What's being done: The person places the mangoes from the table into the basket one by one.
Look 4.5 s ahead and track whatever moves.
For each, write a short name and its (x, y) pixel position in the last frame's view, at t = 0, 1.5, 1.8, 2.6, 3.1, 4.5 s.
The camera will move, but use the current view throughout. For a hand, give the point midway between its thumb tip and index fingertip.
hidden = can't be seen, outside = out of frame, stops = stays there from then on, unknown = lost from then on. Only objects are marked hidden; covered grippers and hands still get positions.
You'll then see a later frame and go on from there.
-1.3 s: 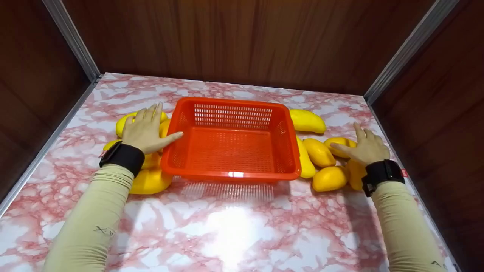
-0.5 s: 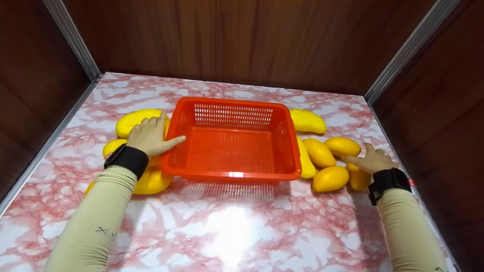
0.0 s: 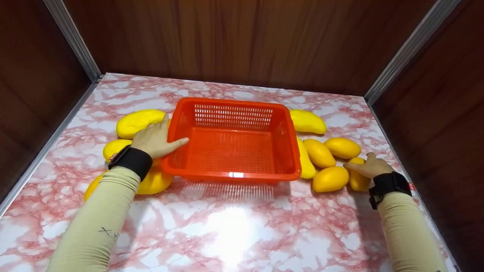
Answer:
orange-yellow mango: (358, 175) (358, 174) (358, 174) (362, 161) (361, 156) (352, 146)
right hand: (362, 157) (358, 162) (360, 162) (366, 150) (366, 144) (357, 134)

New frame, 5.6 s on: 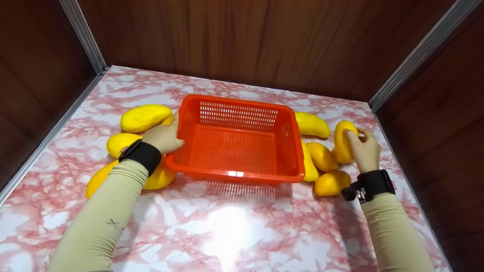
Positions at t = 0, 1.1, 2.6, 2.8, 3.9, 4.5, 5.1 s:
orange-yellow mango: (346, 140) (324, 123) (276, 112) (273, 115) (258, 129) (258, 136) (258, 139)
right hand: (355, 125) (331, 108) (281, 98) (276, 102) (259, 118) (257, 126) (257, 131)

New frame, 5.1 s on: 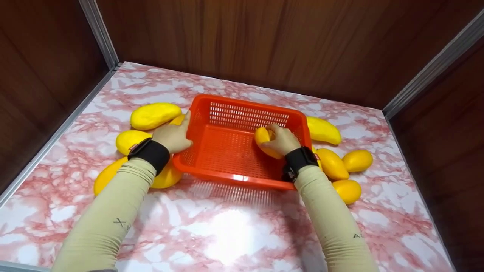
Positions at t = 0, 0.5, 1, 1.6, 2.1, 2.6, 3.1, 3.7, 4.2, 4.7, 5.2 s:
right hand: (266, 135) (267, 136) (267, 137) (265, 136) (265, 132) (269, 124) (292, 109) (324, 111) (346, 125) (357, 139) (362, 145)

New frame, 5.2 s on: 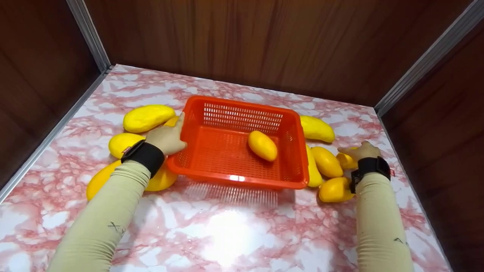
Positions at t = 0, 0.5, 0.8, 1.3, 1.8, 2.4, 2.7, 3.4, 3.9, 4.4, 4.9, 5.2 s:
orange-yellow mango: (349, 159) (349, 159) (350, 159) (350, 159) (349, 161) (349, 161) (349, 158) (342, 140) (334, 127) (318, 118) (295, 115) (283, 116)
right hand: (355, 142) (354, 145) (353, 147) (349, 149) (351, 151) (353, 150) (353, 147) (345, 128) (338, 116) (321, 105) (297, 104) (286, 105)

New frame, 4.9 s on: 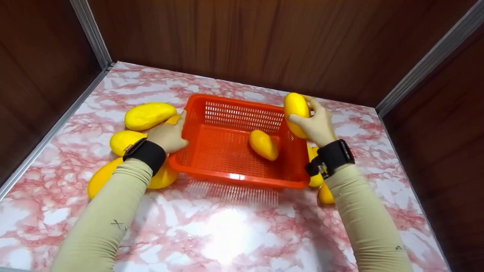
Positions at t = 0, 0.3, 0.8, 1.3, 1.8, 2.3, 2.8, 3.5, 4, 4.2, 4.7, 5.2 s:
orange-yellow mango: (297, 115) (286, 115) (278, 122) (274, 123) (268, 124) (269, 127) (269, 130) (268, 133) (267, 135) (267, 137) stops
right hand: (299, 103) (288, 105) (281, 111) (277, 113) (269, 115) (271, 117) (271, 121) (270, 124) (268, 127) (268, 128) stops

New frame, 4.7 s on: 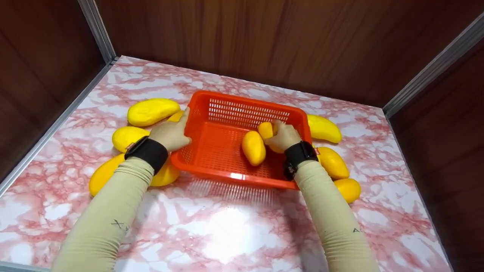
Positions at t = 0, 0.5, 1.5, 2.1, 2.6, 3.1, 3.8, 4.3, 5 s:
right hand: (271, 129) (271, 131) (271, 133) (273, 127) (289, 106) (315, 102) (320, 116) (317, 121) (316, 125)

